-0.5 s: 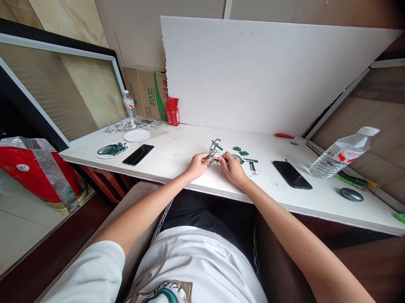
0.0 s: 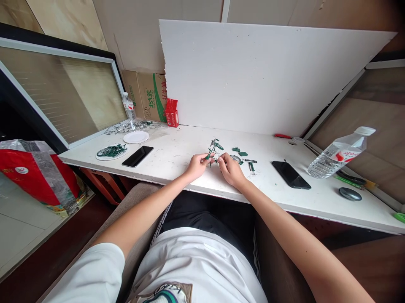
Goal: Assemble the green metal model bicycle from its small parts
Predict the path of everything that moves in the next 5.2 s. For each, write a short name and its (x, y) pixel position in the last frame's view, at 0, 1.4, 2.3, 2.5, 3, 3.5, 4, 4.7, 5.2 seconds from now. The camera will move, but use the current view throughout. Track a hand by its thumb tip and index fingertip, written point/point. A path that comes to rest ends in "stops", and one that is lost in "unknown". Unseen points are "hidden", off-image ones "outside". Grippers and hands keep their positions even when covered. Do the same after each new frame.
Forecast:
small thin screwdriver: (217, 160) (215, 159) (216, 158) (217, 160) (220, 156) (222, 156) (223, 154) (223, 159) (223, 159)
left hand: (213, 158)/(215, 154) (211, 157)/(213, 154) (211, 156)/(214, 154) (208, 154)/(210, 153) (209, 155)/(211, 154) (213, 158)/(213, 156) (221, 169)/(215, 160) (220, 165)/(210, 159) (219, 165)/(209, 160)
right hand: (219, 158)/(220, 163) (216, 162)/(217, 162) (217, 160)/(217, 162) (219, 158)/(220, 164) (215, 161)/(224, 161) (218, 160)/(223, 162) (220, 159)/(225, 162) (228, 149)/(225, 159) (226, 150)/(225, 159)

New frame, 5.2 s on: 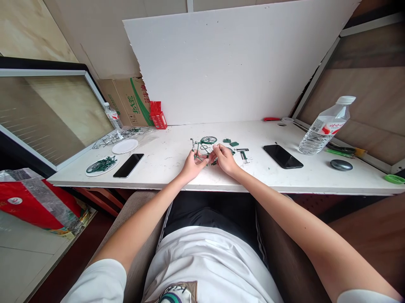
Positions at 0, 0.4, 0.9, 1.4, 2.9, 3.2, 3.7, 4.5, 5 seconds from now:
green model bicycle frame: (202, 149) (199, 147) (197, 146) stops
left hand: (210, 160)/(199, 156) (207, 157)/(196, 155) (204, 155)/(200, 151) stops

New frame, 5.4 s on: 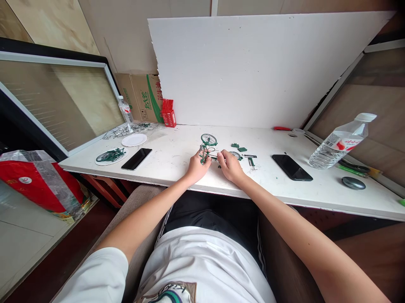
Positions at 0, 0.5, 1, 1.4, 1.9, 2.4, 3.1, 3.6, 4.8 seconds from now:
right hand: (218, 154)/(220, 161) (217, 156)/(219, 159) (218, 154)/(222, 162) (216, 158)/(218, 158) (216, 158)/(219, 160) (218, 153)/(221, 161) (215, 156)/(219, 161) (215, 158)/(217, 159) (221, 154)/(218, 151)

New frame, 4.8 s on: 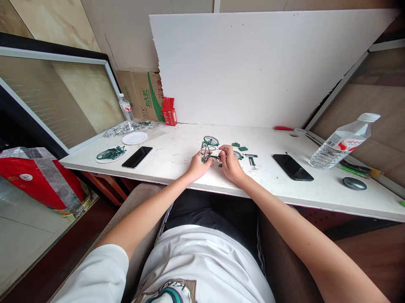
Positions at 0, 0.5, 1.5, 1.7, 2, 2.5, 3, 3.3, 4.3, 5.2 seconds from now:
small thin screwdriver: (216, 157) (215, 157) (215, 156) (215, 156) (216, 157) (216, 157) (217, 163) (216, 158) (219, 165) (219, 165)
right hand: (222, 153)/(219, 150) (220, 155)/(218, 150) (220, 159)/(214, 154) (220, 160)/(213, 155) (216, 159)/(215, 154) (219, 157)/(216, 153) (213, 163)/(215, 163) (217, 159)/(215, 158) (214, 148)/(213, 151) (225, 149)/(220, 152)

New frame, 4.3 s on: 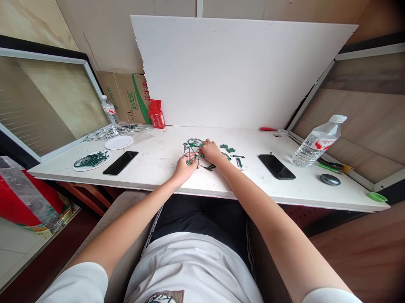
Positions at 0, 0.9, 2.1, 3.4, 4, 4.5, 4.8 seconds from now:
green model bicycle frame: (192, 151) (192, 151) (196, 152) (192, 151) (189, 151) (186, 148) (183, 146)
small thin screwdriver: (206, 167) (206, 167) hidden (204, 167) (206, 158) (204, 155) (200, 155)
left hand: (198, 161)/(198, 155) (198, 160)/(198, 154) (203, 162)/(201, 158) (199, 159)/(197, 155) (198, 157)/(196, 154) (195, 156)/(193, 152) (194, 153)/(191, 151)
right hand: (202, 150)/(202, 154) (212, 151)/(207, 154) (203, 154)/(202, 156) (204, 170)/(209, 169) (208, 159)/(207, 161) (208, 154)/(205, 154) (203, 156)/(201, 157)

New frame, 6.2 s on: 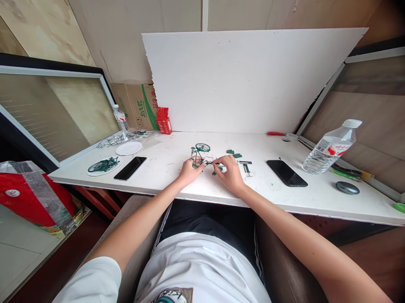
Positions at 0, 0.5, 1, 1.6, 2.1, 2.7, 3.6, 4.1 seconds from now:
right hand: (215, 164)/(214, 166) (214, 165)/(213, 166) (214, 166)/(212, 167) (214, 166)/(212, 167) (214, 166)/(212, 166) (212, 166)/(210, 166) (213, 163)/(218, 174) (213, 167)/(215, 168)

